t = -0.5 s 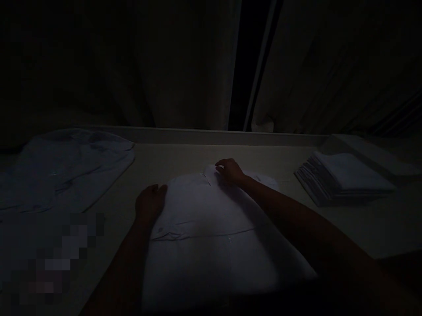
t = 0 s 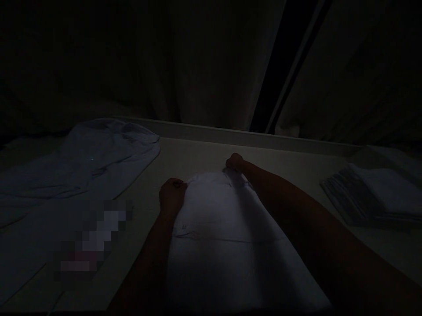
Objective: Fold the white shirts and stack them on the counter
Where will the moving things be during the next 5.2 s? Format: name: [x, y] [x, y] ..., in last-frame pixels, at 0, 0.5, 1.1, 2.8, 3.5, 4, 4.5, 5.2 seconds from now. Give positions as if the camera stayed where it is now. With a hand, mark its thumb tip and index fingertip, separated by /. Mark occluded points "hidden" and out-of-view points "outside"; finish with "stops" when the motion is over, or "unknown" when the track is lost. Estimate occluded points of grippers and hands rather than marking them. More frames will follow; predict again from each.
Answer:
white collared shirt: [228, 239] [233, 239] [241, 238] [256, 225] [244, 228] [242, 224] [246, 232] [247, 233]
left hand: [185, 184]/[182, 184] [180, 182]/[177, 180] [205, 198]/[196, 181] unknown
right hand: [226, 157]/[230, 156] [234, 156]/[234, 156] [213, 190]/[213, 177] [298, 187]/[295, 186] [277, 194]/[278, 182] [275, 191]/[275, 179] [278, 212]/[278, 195] [283, 211]/[282, 196]

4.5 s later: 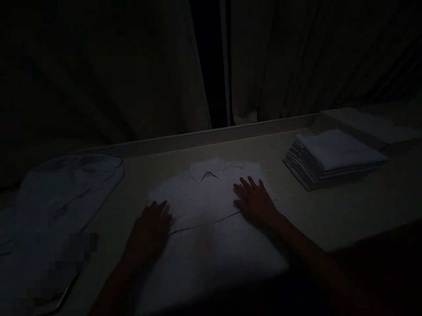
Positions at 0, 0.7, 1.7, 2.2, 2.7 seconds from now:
left hand: [167, 218]/[165, 205] [161, 212]/[153, 208] [157, 221]/[148, 218] [152, 243]/[143, 237] unknown
right hand: [237, 201]/[237, 184] [247, 197]/[246, 183] [288, 222]/[287, 209] [292, 222]/[288, 210] [291, 224]/[287, 213]

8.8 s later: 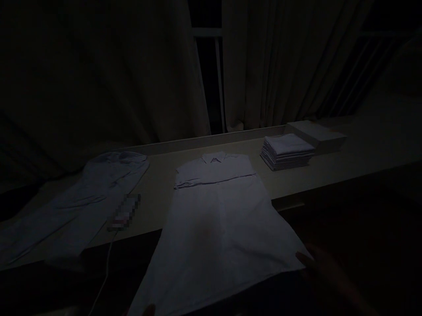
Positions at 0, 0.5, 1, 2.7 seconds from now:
right hand: [299, 249]/[296, 251] [307, 254]/[305, 246] [246, 288]/[243, 287] [313, 261]/[306, 247]

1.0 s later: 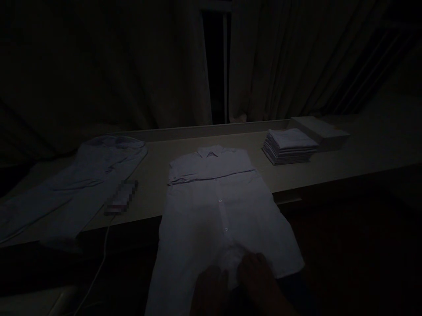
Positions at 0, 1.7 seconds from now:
right hand: [242, 275]/[239, 273] [309, 252]/[301, 239]

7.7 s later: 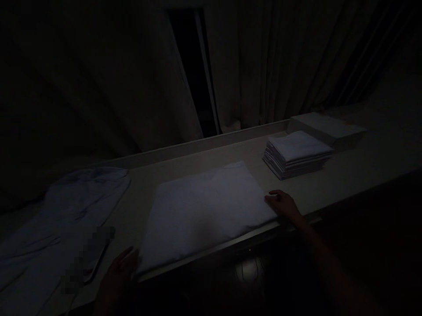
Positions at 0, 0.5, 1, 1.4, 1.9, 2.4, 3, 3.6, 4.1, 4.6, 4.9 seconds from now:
right hand: [267, 197]/[269, 195] [270, 205]/[269, 198] [269, 202]/[271, 193] [202, 233]/[200, 218] [234, 220]/[237, 203] [251, 213]/[253, 198] unknown

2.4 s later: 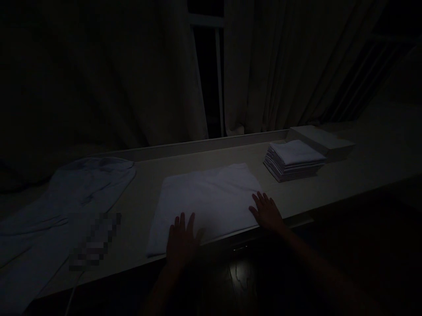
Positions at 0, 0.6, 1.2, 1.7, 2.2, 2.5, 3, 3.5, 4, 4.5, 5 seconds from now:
white collared shirt: [208, 204] [208, 206] [209, 208] [211, 208] [207, 204] [214, 204] [218, 201] stops

